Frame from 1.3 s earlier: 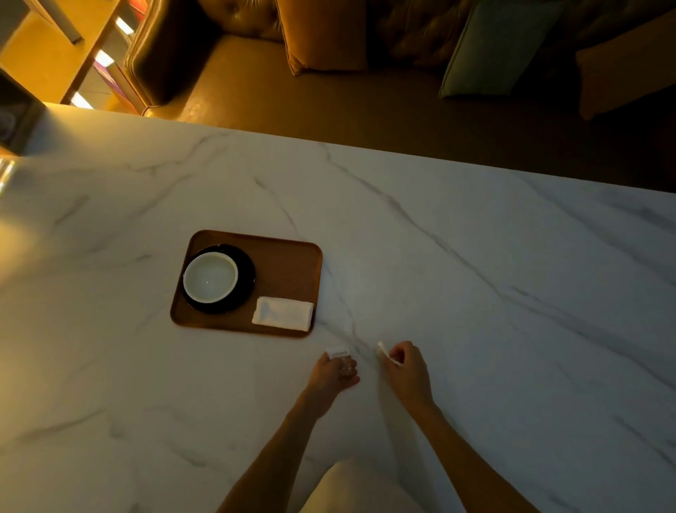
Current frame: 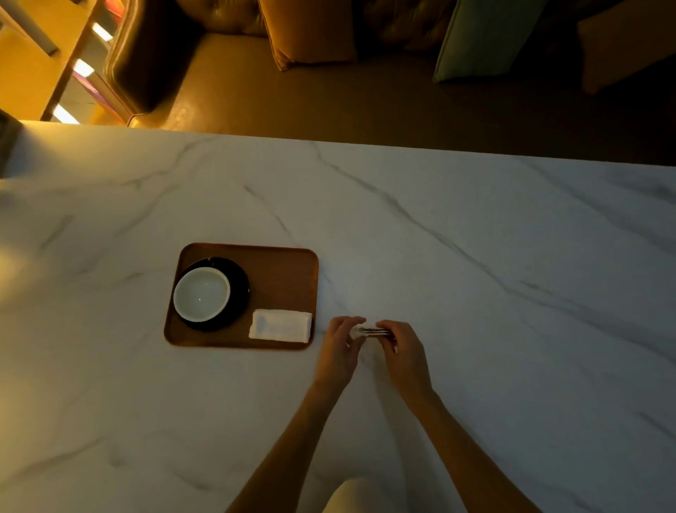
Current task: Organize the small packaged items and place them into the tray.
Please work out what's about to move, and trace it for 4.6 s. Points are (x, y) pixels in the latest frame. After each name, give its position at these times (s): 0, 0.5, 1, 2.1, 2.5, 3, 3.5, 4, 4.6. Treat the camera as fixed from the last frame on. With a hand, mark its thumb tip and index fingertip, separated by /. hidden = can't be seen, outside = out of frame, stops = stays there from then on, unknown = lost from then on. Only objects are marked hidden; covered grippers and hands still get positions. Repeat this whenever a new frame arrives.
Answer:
stack of small brown and white packets: (373, 332) (373, 327) (370, 341) outside outside outside (141, 471) (257, 314) (285, 279)
left hand: (363, 337)/(364, 322) (362, 332)/(363, 322) (353, 341)/(357, 337) outside outside outside (116, 462)/(141, 449) (231, 306)/(249, 297) (267, 272)/(268, 274)
right hand: (384, 335)/(380, 324) (388, 336)/(384, 314) (386, 345)/(389, 319) outside outside outside (169, 467)/(171, 441) (279, 311)/(278, 301) (304, 274)/(304, 272)

